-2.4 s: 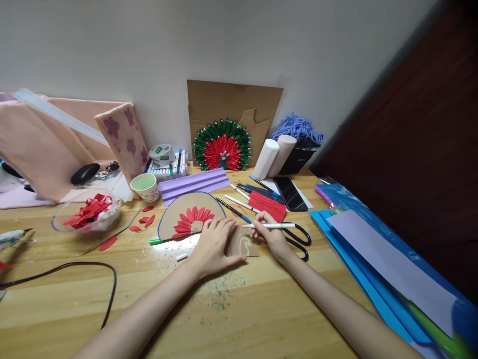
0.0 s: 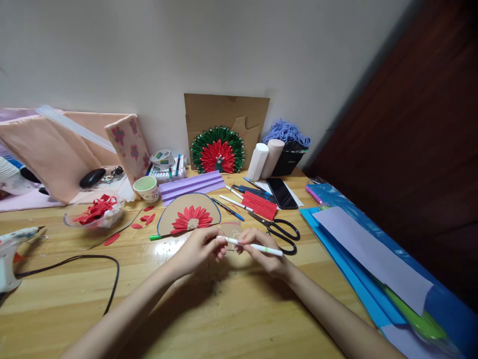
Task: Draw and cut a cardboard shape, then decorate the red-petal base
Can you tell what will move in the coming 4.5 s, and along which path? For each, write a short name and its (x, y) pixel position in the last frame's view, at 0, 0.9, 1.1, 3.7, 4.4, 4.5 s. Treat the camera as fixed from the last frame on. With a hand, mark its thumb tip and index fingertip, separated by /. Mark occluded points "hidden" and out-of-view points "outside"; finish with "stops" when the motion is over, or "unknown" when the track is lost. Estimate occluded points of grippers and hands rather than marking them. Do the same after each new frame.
white marker with green tip: (255, 247) (276, 237) (289, 219) (299, 228) (258, 223) (259, 222)
left hand: (230, 237)/(226, 247) (240, 264)/(233, 286) (217, 240)/(222, 247) (235, 258)/(225, 218) (238, 246)/(232, 219) (238, 248)/(233, 218)
right hand: (245, 247)/(241, 246) (259, 236)/(245, 227) (268, 213)/(264, 209) (263, 210)/(251, 206) (237, 221)/(247, 227) (237, 221)/(246, 226)

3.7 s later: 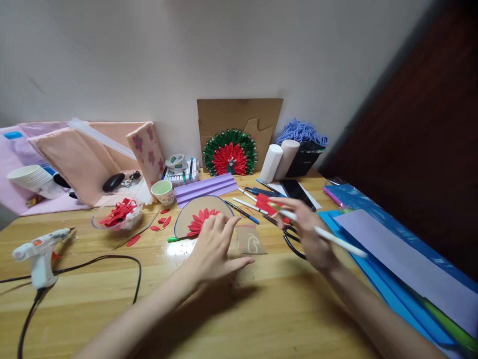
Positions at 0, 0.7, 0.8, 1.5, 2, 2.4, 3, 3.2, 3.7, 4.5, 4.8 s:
white marker with green tip: (323, 232) (274, 226) (275, 225) (273, 228) (273, 228) (274, 227) (269, 237) (275, 233) (257, 220) (276, 246) (278, 248)
small cardboard piece with white outline: (250, 240) (250, 235) (251, 235) (251, 238) (251, 238) (251, 238) (244, 227) (248, 224) (244, 238) (249, 248) (249, 249)
left hand: (253, 262)/(242, 221) (254, 249)/(247, 221) (255, 251)/(248, 220) (255, 252)/(250, 225) (254, 252)/(249, 225) (255, 253)/(249, 225) (253, 240)/(236, 218) (251, 237)/(234, 217) (234, 234)/(232, 246) (254, 265)/(243, 237) (254, 264)/(243, 237)
right hand: (283, 213)/(268, 209) (252, 224)/(263, 230) (252, 223)/(261, 228) (252, 224)/(262, 231) (253, 223)/(263, 231) (254, 223)/(263, 230) (252, 230)/(260, 228) (257, 227)/(265, 226) (246, 227)/(253, 216) (257, 245)/(258, 246) (259, 247)/(259, 248)

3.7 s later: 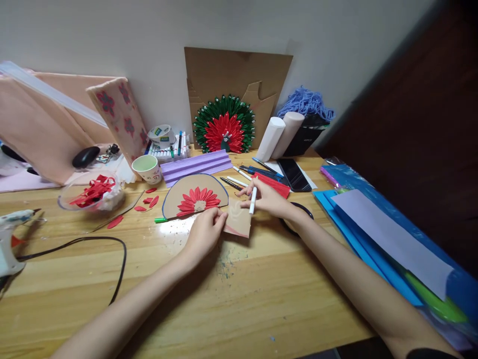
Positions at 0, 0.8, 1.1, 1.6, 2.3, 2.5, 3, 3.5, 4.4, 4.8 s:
white marker with green tip: (253, 199) (271, 226) (272, 227) (274, 227) (274, 231) (274, 234) (276, 232) (280, 227) (283, 233) (273, 232)
small cardboard piece with white outline: (238, 218) (243, 229) stops
left hand: (228, 215)/(224, 226) (247, 244)/(237, 217) stops
right hand: (241, 207)/(249, 195) (251, 225)/(252, 226) (253, 227)/(253, 228) (254, 226)/(254, 227) (253, 233)/(255, 235) (254, 238)/(256, 240) (257, 240)/(261, 242) (261, 232)/(262, 235) (263, 236)/(268, 242) (253, 234)/(256, 237)

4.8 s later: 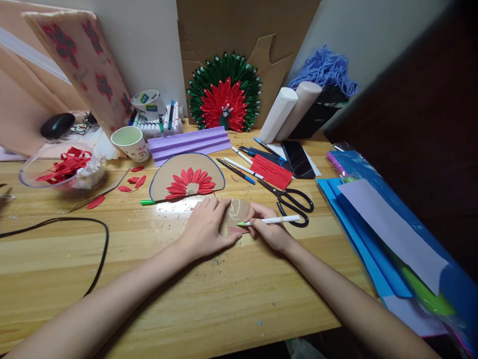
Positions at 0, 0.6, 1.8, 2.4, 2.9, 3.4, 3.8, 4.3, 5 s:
white marker with green tip: (270, 220) (270, 222) (273, 213) stops
right hand: (248, 221)/(251, 225) (251, 225)/(251, 228) (244, 208)/(253, 211) (250, 208)/(263, 217) (250, 211)/(262, 218) (250, 212)/(263, 219) (252, 215)/(265, 220) (250, 219)/(263, 224) (250, 213)/(263, 219)

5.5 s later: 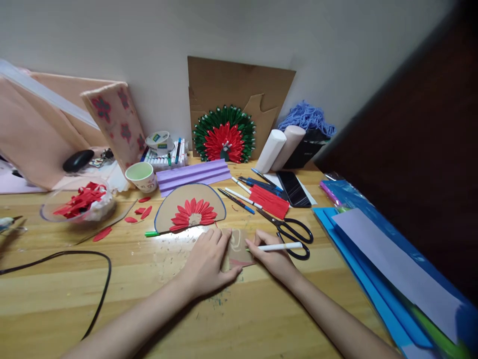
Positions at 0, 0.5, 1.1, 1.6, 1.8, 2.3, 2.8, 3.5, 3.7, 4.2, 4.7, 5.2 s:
white marker with green tip: (275, 247) (274, 246) (274, 246) (279, 245) (279, 244) (276, 240) (273, 239) (274, 236) (272, 239) (267, 242) (266, 244) (284, 228)
right hand: (247, 241)/(258, 251) (246, 240)/(257, 251) (245, 241)/(256, 250) (252, 237)/(264, 248) (253, 237)/(266, 248) (248, 233)/(260, 244) (245, 231)/(257, 242) (246, 227)/(254, 228) (244, 230)/(251, 238) (241, 238)/(251, 250) (241, 246)/(253, 255) (260, 219)/(266, 230)

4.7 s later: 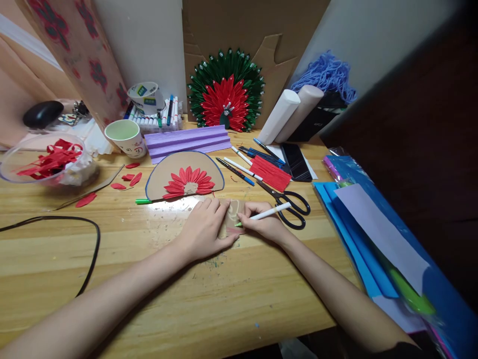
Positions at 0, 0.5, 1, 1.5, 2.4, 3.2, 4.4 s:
white marker with green tip: (264, 214) (285, 198) (268, 210) (277, 209) (270, 210) (274, 210) (274, 208)
right hand: (238, 216)/(250, 224) (260, 190)/(265, 201) (242, 204)/(253, 213) (253, 203)/(264, 210) (242, 207)/(252, 213) (249, 202)/(260, 211) (249, 205)/(260, 215)

